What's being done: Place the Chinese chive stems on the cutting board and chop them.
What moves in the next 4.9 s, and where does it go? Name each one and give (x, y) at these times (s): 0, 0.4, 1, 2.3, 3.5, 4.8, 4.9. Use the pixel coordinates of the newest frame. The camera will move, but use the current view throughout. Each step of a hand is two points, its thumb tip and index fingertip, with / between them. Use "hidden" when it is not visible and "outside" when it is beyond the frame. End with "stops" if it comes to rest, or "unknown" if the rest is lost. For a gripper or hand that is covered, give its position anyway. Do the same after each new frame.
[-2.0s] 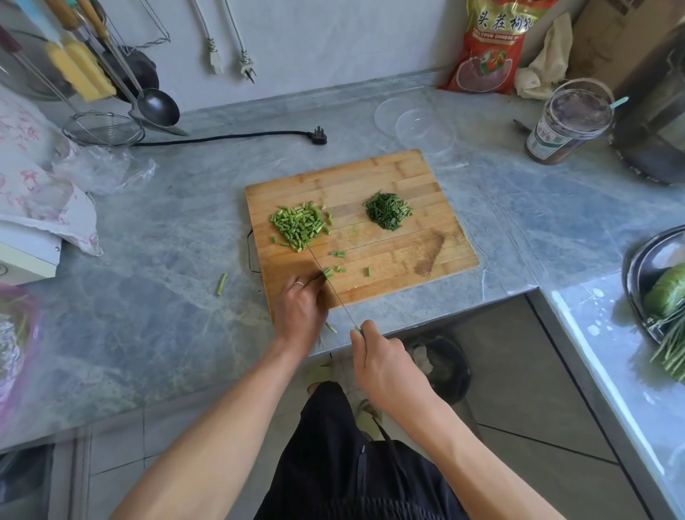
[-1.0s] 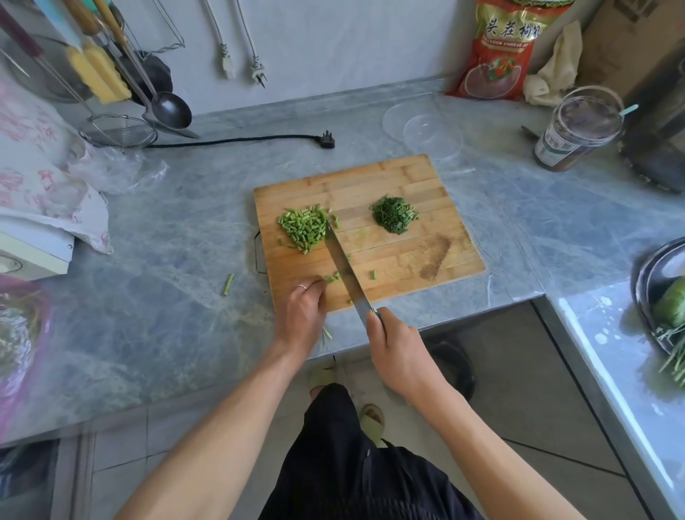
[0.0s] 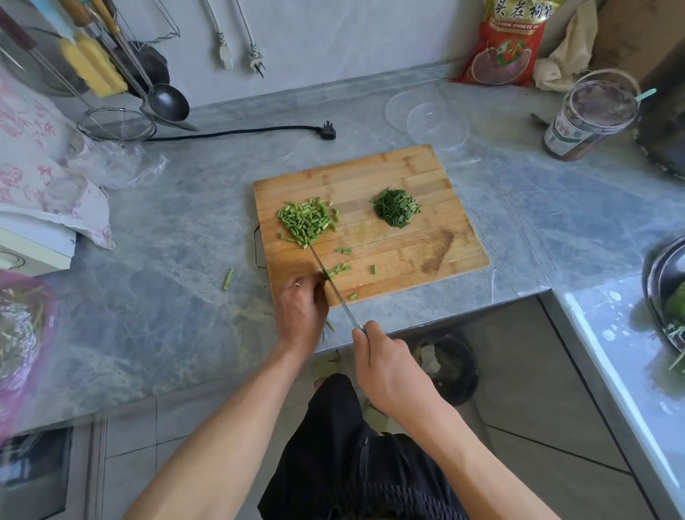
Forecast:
steel kitchen knife: (337, 294) (335, 293) (342, 281) (366, 258) (373, 218) (380, 210) (382, 204)
bunch of green chive stems: (324, 279) (323, 280) hidden (319, 278) (314, 296) stops
right hand: (355, 330)/(360, 345) (351, 324)/(355, 338) (362, 309)/(368, 331) (384, 293)/(390, 322) (390, 247)/(400, 273) (400, 234)/(409, 261) (402, 230)/(411, 259)

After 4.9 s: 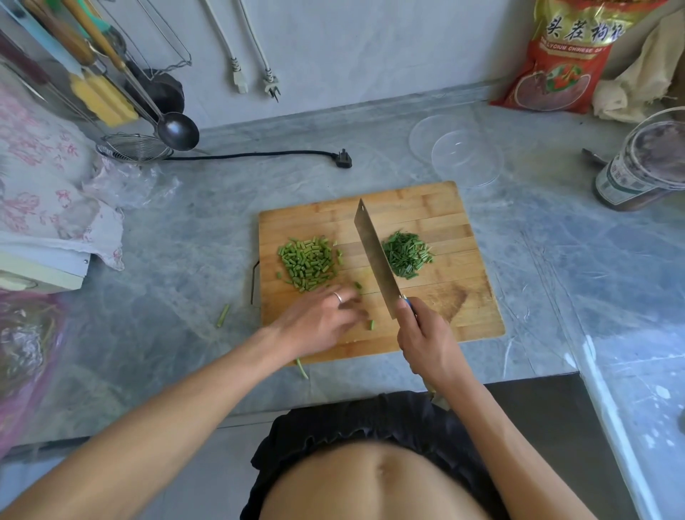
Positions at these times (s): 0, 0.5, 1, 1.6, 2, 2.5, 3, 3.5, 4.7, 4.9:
steel kitchen knife: (380, 264) (382, 263) (355, 259) (330, 244) (320, 226) (328, 219) (335, 244) (328, 300) (298, 297) (292, 298)
bunch of green chive stems: (301, 366) (301, 366) (301, 366) (301, 366) (301, 366) (301, 366) (301, 366) (302, 325) (289, 304) (290, 304)
pile of chopped light green stems: (308, 261) (307, 253) (329, 268) (317, 260) (320, 251) (315, 235) (307, 244) stops
left hand: (354, 321)/(364, 317) (346, 292)/(347, 277) (332, 291)/(332, 247) (343, 282)/(309, 233) (339, 262)/(314, 226) (330, 242)/(318, 212) (294, 288)/(296, 284) (302, 339)/(305, 325) (290, 321)/(293, 310) (285, 322)/(288, 307)
right hand: (398, 298)/(407, 328) (399, 296)/(408, 327) (373, 288)/(384, 316) (341, 279)/(344, 298) (339, 252)/(343, 273) (345, 241)/(351, 267) (359, 271)/(368, 295) (359, 325)/(377, 347) (323, 314)/(345, 333) (323, 316)/(346, 332)

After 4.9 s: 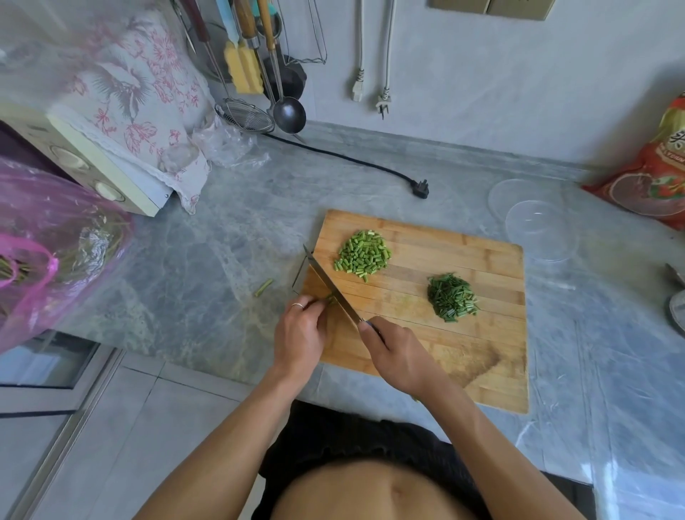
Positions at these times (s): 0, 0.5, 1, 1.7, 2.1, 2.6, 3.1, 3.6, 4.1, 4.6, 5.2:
steel kitchen knife: (338, 296) (343, 296) (335, 301) (332, 301) (334, 295) (338, 283) (332, 302) (330, 303) (325, 295) (339, 295) (356, 283)
right hand: (361, 323)/(376, 347) (367, 324)/(381, 349) (364, 328)/(379, 353) (352, 329)/(366, 343) (355, 325)/(366, 340) (357, 308)/(365, 329) (358, 329)/(371, 348) (356, 331)/(367, 346) (341, 320)/(354, 338) (360, 320)/(366, 339) (377, 314)/(385, 339)

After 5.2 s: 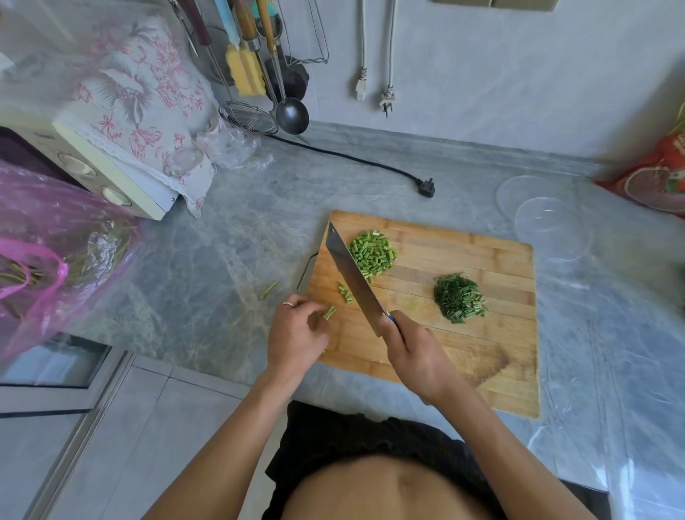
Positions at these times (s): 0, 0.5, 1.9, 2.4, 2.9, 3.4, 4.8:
steel kitchen knife: (360, 286) (363, 286) (371, 291) (395, 298) (382, 302) (374, 300) (344, 274)
bunch of green chive stems: (327, 314) (340, 314) hidden (387, 315) (382, 313) hidden (314, 329)
left hand: (323, 320)/(328, 309) (336, 310)/(340, 305) (345, 313)/(348, 308) (381, 319)/(386, 316) (383, 317)/(384, 319) (383, 317)/(386, 315) (258, 297)/(262, 291)
right hand: (381, 317)/(389, 342) (383, 318)/(390, 344) (392, 321)/(397, 346) (418, 334)/(428, 363) (408, 335)/(417, 354) (401, 329)/(411, 343) (370, 309)/(376, 330)

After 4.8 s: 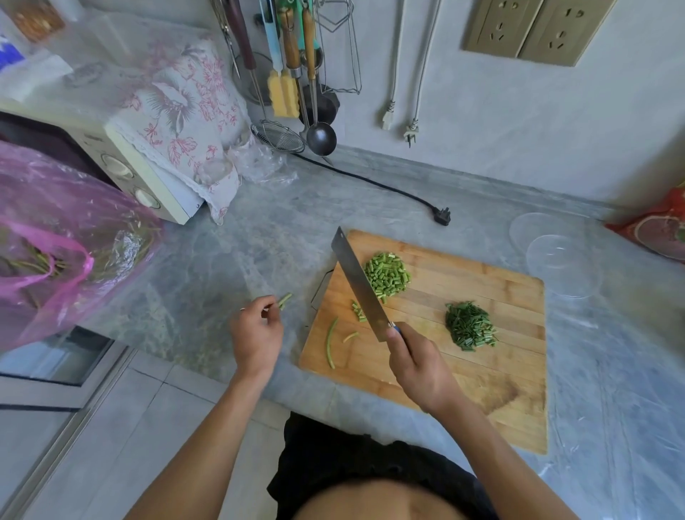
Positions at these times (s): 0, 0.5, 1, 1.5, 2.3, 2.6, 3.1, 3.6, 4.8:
steel kitchen knife: (364, 292) (375, 295) (358, 313) (360, 293) (355, 308) (357, 306) (357, 303) (361, 294) (365, 291)
bunch of green chive stems: (330, 343) (330, 343) (330, 343) (337, 333) (349, 317) (348, 318) (351, 315) (344, 327) (341, 329)
left hand: (274, 308)/(279, 301) (342, 327)/(341, 329) (294, 309)/(297, 308) (338, 327)/(342, 324) (347, 321)/(351, 319) (347, 320)/(351, 317) (346, 324)/(347, 324) (339, 339)/(342, 332) (337, 342)/(339, 333)
right hand: (387, 328)/(390, 350) (394, 330)/(397, 355) (381, 330)/(384, 358) (384, 322)/(390, 346) (378, 338)/(386, 357) (377, 336)/(387, 355) (374, 333)/(382, 350) (379, 324)/(387, 344) (382, 321)/(388, 343)

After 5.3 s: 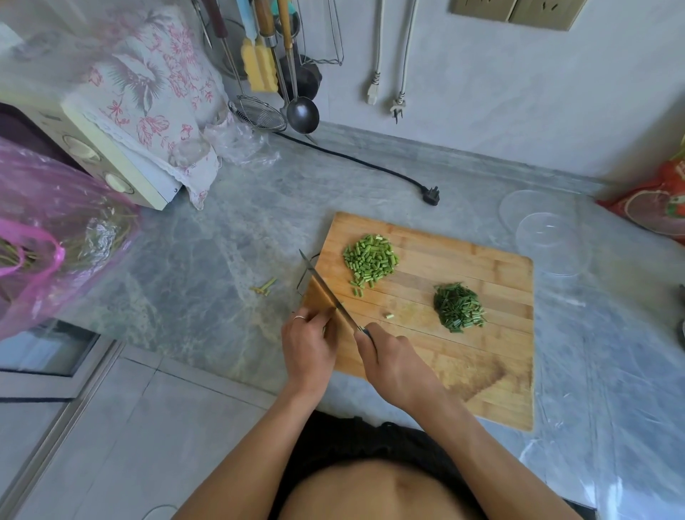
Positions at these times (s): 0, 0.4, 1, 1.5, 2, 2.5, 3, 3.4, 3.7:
steel kitchen knife: (335, 300) (330, 291) (336, 298) (333, 295) (337, 302) (328, 301) (352, 287) (339, 298) (343, 292)
bunch of green chive stems: (331, 314) (331, 314) (332, 314) hidden hidden hidden (327, 314) (325, 317) (286, 299)
left hand: (331, 324)/(333, 310) (333, 321)/(336, 318) (332, 318)/(336, 315) (330, 317)/(334, 320) (329, 324)/(330, 323) (331, 320)/(335, 326) (331, 317)/(327, 318) (331, 321)/(327, 317) (281, 305)/(284, 301)
right hand: (358, 332)/(369, 352) (345, 323)/(355, 339) (357, 332)/(368, 352) (349, 324)/(353, 340) (357, 334)/(366, 354) (341, 327)/(348, 341) (369, 317)/(374, 342) (360, 330)/(372, 354) (363, 327)/(373, 353)

